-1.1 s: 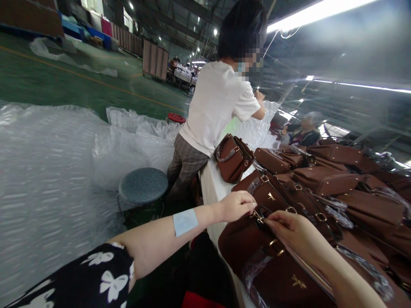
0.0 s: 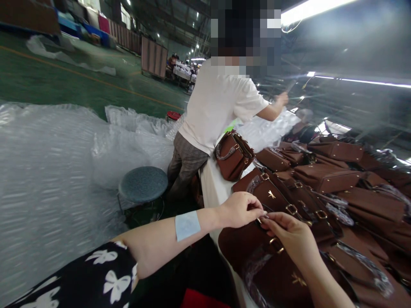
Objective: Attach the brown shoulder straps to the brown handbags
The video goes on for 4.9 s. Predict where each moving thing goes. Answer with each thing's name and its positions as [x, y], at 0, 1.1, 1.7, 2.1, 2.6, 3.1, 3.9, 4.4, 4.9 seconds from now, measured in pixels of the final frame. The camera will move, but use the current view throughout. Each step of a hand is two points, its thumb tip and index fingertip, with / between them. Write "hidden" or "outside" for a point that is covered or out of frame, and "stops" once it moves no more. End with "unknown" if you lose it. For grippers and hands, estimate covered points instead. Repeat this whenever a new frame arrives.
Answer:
brown shoulder strap: [270, 224] [335, 289] outside outside outside [221, 304] outside [201, 258] [213, 260]
left hand: [265, 213]/[262, 215] [261, 213]/[260, 215] [261, 214]/[260, 218] [258, 207]/[259, 202] outside [197, 228]/[199, 211] [205, 254]/[198, 258] outside outside
right hand: [263, 218]/[263, 219] [261, 218]/[260, 224] [265, 219]/[263, 221] outside unknown

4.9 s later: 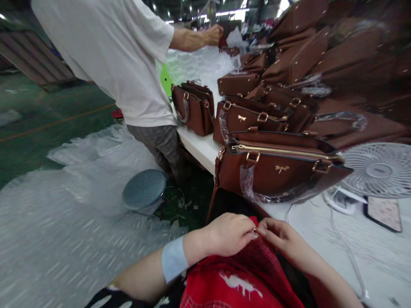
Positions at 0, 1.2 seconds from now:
brown shoulder strap: [213, 204] [347, 162]
left hand: [256, 237]/[250, 238] [342, 161]/[329, 160]
right hand: [257, 229]/[263, 239] [350, 165]/[338, 163]

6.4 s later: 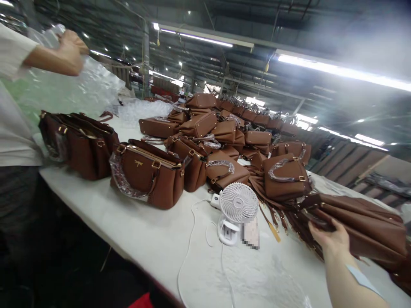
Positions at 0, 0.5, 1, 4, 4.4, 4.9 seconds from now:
brown handbag with gold dragonfly: [360, 229] [346, 267] outside [150, 227] stops
brown shoulder strap: hidden hidden hidden [252, 304] [251, 294] outside

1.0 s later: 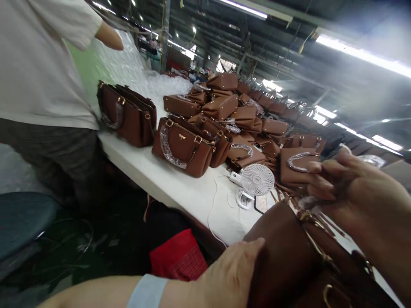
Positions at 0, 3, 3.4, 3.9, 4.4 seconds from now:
brown handbag with gold dragonfly: [302, 265] [200, 183] stops
brown shoulder strap: hidden [272, 233] [271, 229] [227, 235] [156, 246]
left hand: outside/[258, 240] [268, 243]/[265, 268] [267, 253]/[270, 263] unknown

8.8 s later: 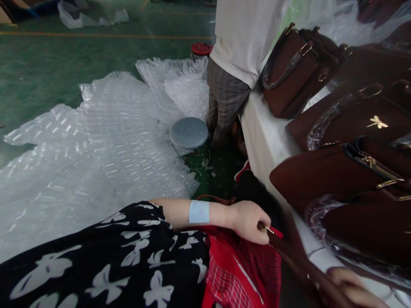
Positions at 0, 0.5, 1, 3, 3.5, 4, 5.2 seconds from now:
brown shoulder strap: [289, 254] [288, 235] [280, 204] [251, 221] [249, 209] [252, 212] [260, 203]
left hand: [264, 239]/[260, 236] [255, 217]/[255, 221] [260, 204]/[263, 209] [260, 222]/[267, 214] unknown

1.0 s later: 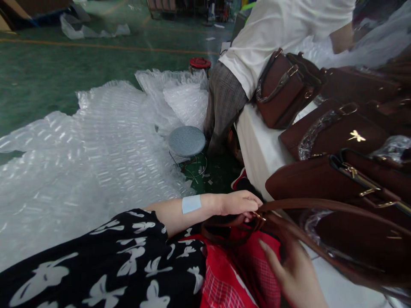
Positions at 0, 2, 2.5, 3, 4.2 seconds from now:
brown shoulder strap: [276, 212] [249, 230] [247, 218] [250, 221] [257, 211]
left hand: [257, 212]/[260, 218] [258, 231]/[264, 223] unknown
right hand: [267, 244]/[271, 221] [248, 239]/[247, 239] [267, 234]/[264, 246] [270, 234]/[264, 240] [268, 234]/[262, 237]

